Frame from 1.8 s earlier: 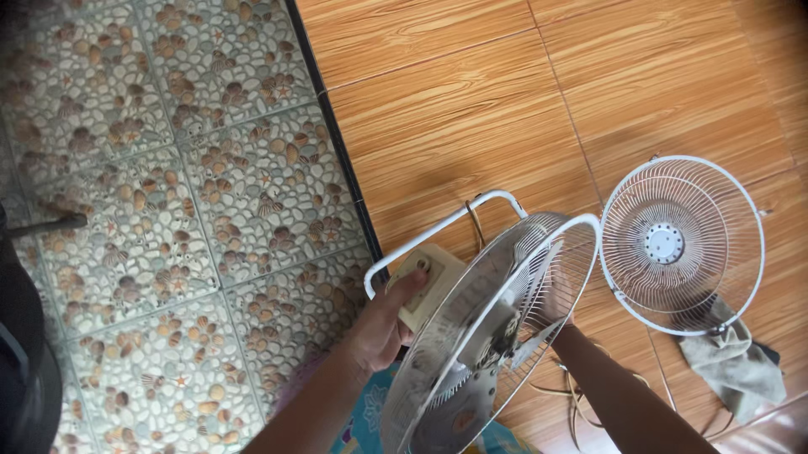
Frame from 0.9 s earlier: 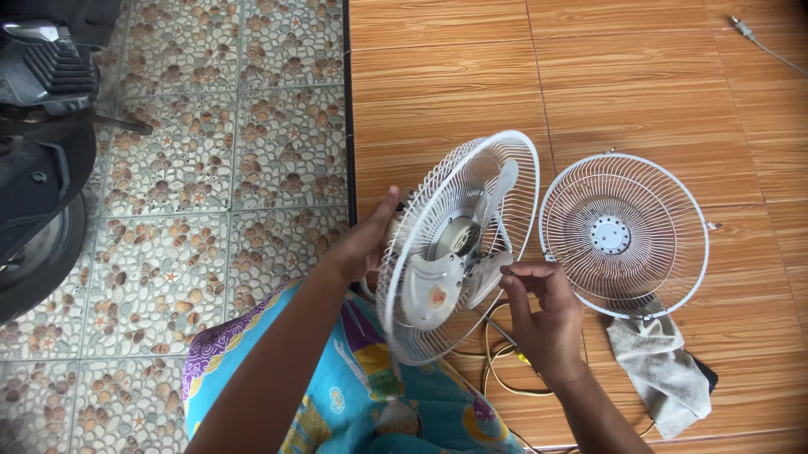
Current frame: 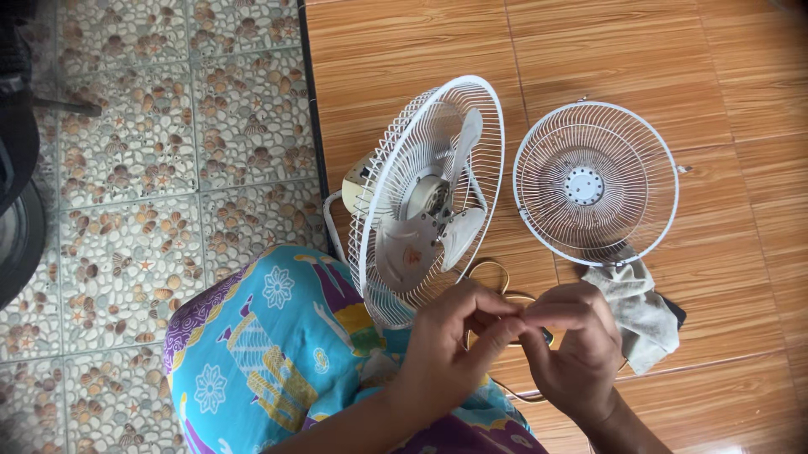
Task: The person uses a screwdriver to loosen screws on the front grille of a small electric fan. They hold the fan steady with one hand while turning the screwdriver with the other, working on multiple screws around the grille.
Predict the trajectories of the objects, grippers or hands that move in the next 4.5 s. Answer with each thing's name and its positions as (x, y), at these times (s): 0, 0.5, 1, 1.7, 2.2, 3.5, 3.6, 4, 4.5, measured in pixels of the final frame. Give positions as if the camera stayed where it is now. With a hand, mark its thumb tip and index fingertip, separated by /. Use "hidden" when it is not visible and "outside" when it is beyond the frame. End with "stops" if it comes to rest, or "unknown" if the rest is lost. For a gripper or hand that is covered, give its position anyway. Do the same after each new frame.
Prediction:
small white electric fan: (423, 198) (423, 198) (423, 198) (423, 198) (423, 198) (453, 198) stops
yellow and black screwdriver: (512, 310) (514, 315) (669, 315) (652, 298) (660, 264) (489, 149) (490, 150) (485, 152) (481, 149)
small metal screw: (488, 241) (505, 270) (506, 252) (497, 249) (501, 216) (451, 204) stops
left hand: (517, 326)/(507, 314) (492, 275)/(503, 271) (489, 259)/(502, 246) (484, 255)/(497, 240) (491, 263)/(483, 212) (532, 286)/(484, 228) (533, 286)/(483, 228) (539, 289)/(478, 227) (540, 289)/(478, 227)
right hand: (514, 319)/(530, 310) (523, 335)/(532, 313) (699, 349)/(709, 309) (681, 333)/(690, 289) (714, 310)/(718, 275) (527, 150)/(499, 111) (527, 149)/(499, 111) (510, 156)/(491, 115) (508, 153)/(488, 115)

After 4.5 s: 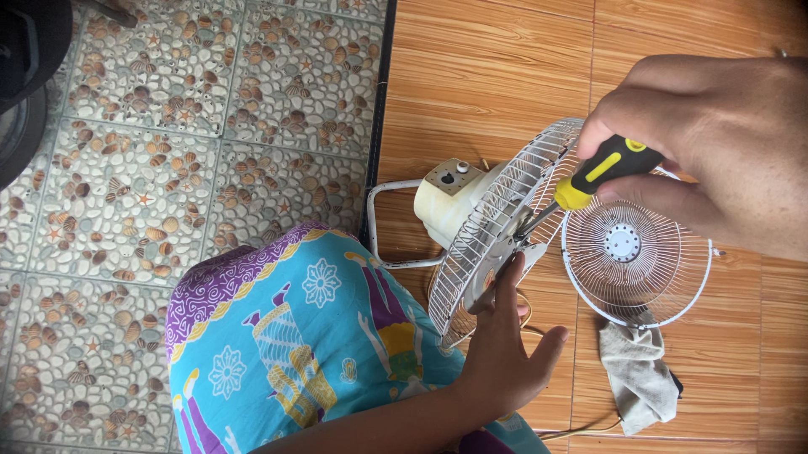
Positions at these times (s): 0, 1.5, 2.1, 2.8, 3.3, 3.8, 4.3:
right hand: (599, 205)/(590, 161) (589, 199)/(572, 155) (592, 194)/(572, 148) (599, 204)/(575, 158) (581, 209)/(569, 156) (613, 170)/(595, 111) (612, 171)/(603, 100)

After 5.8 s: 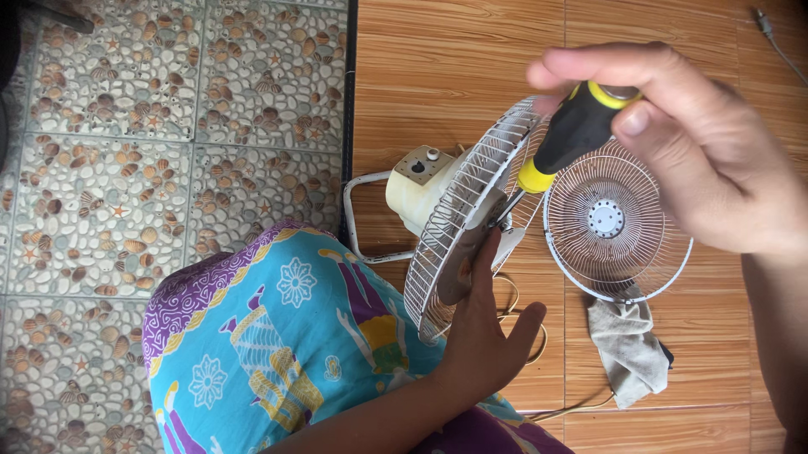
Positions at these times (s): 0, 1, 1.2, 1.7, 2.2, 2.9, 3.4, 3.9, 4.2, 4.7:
yellow and black screwdriver: (535, 177) (533, 188) (535, 190) (527, 190) (543, 188) (513, 199) (515, 194) (528, 174) (526, 168) (537, 166)
left hand: (541, 311)/(489, 235) (540, 309)/(488, 235) (540, 311)/(488, 234) (541, 309)/(488, 233) (540, 308)/(502, 236) (466, 261)/(431, 176) (457, 257)/(439, 185) (460, 253)/(439, 187) (458, 251)/(437, 187) (457, 246)/(435, 187)
right hand: (599, 122)/(568, 69) (570, 164)/(554, 102) (577, 169)/(564, 111) (562, 171)/(542, 118) (560, 176)/(623, 103) (565, 211)/(538, 170) (569, 186)/(528, 156) (559, 187)/(546, 129) (574, 170)/(563, 111) (579, 183)/(576, 129)

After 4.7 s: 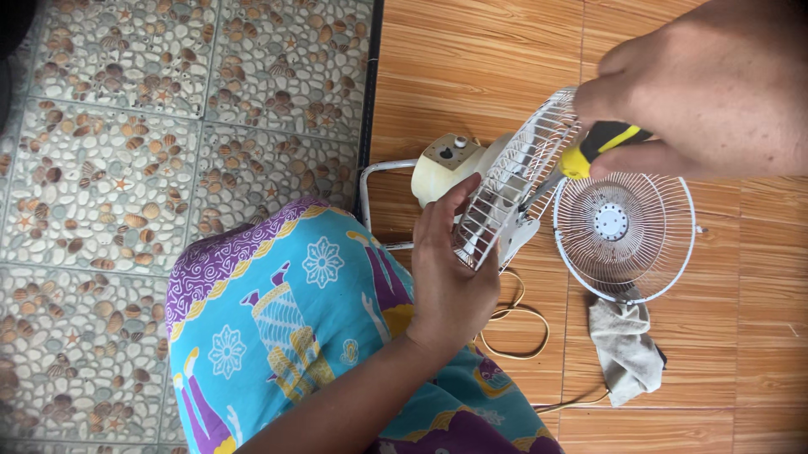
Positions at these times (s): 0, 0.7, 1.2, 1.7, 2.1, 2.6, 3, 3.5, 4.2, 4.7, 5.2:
small white electric fan: (502, 193) (504, 193) (511, 194) (505, 220) (497, 223) (498, 217) (496, 214) (499, 212) (495, 221) (498, 214) (499, 202)
yellow and black screwdriver: (574, 163) (573, 163) (571, 199) (535, 225) (527, 219) (546, 222) (534, 223) (542, 271) (556, 318) (519, 319) (530, 295)
left hand: (491, 237)/(476, 176) (501, 240)/(479, 179) (494, 273)/(476, 175) (487, 270)/(482, 184) (487, 270)/(470, 178) (492, 273)/(473, 183) (497, 253)/(472, 179) (488, 266)/(470, 178) (510, 228)/(552, 205) (509, 197)/(532, 185) (497, 182)/(519, 155)
right hand: (617, 181)/(617, 129) (609, 177)/(597, 127) (644, 196)/(583, 180) (618, 214)/(583, 180) (533, 228)/(563, 167) (574, 235)/(578, 181) (540, 253)/(589, 195) (554, 308)/(611, 271) (561, 366)/(578, 337) (520, 367)/(503, 346) (504, 316)/(499, 305)

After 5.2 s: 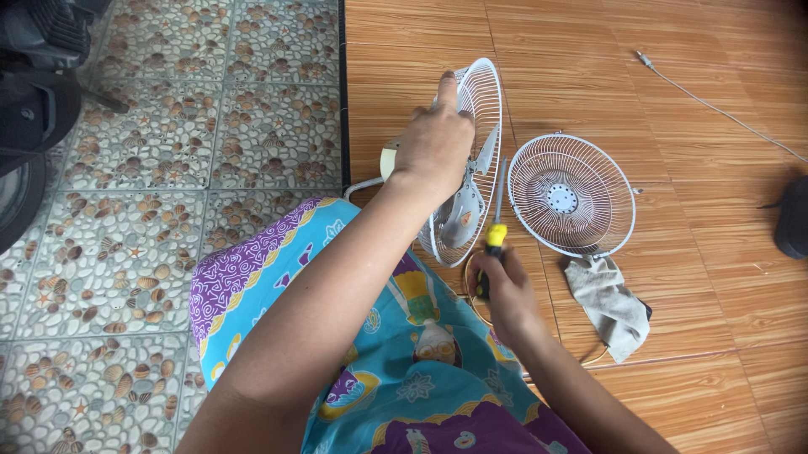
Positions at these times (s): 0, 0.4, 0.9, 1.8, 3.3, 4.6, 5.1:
yellow and black screwdriver: (496, 236) (480, 251) (462, 241) (464, 238) (468, 238) (464, 231) (461, 231)
left hand: (446, 150)/(456, 129) (448, 151)/(452, 136) (449, 152)/(449, 138) (451, 154)/(455, 135) (450, 156)/(454, 138) (443, 160)/(452, 132) (443, 170)/(451, 136)
right hand: (481, 257)/(477, 255) (479, 267)/(467, 268) (458, 256)/(447, 260) (460, 250)/(445, 253) (454, 263)/(468, 259) (445, 270)/(480, 236) (447, 267)/(477, 242)

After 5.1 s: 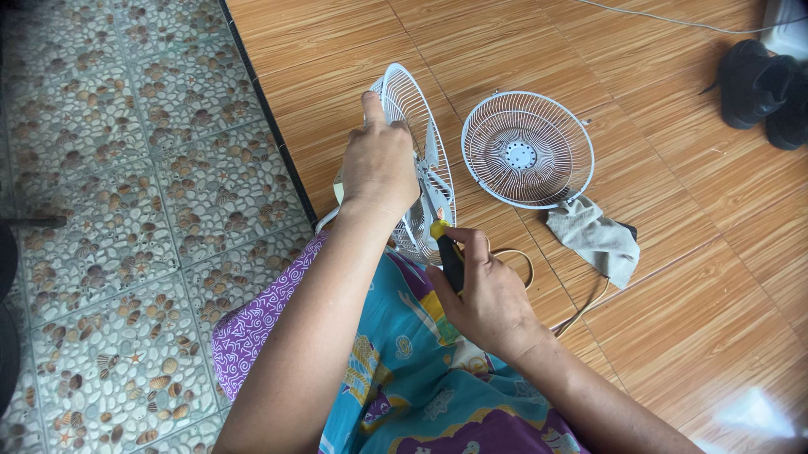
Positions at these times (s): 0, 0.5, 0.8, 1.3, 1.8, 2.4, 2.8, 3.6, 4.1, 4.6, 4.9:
yellow and black screwdriver: (439, 231) (445, 241) (442, 238) (444, 240) (449, 239) (443, 236) (448, 247) (452, 243) (461, 223) (470, 244) (471, 251)
left hand: (401, 178)/(396, 142) (399, 183)/(396, 145) (403, 186)/(398, 149) (419, 180)/(401, 152) (416, 169)/(395, 141) (412, 170)/(393, 120) (403, 163)/(395, 134) (410, 128)/(386, 63) (363, 141)/(384, 144) (365, 153)/(384, 144) (361, 151)/(370, 129)
right hand: (438, 270)/(457, 235) (464, 257)/(445, 270) (460, 254)/(439, 270) (452, 258)/(446, 269) (445, 265)/(466, 254) (462, 246)/(443, 257) (443, 271)/(466, 255) (453, 256)/(454, 253) (474, 235)/(470, 233) (473, 268)/(479, 252) (475, 278)/(486, 259)

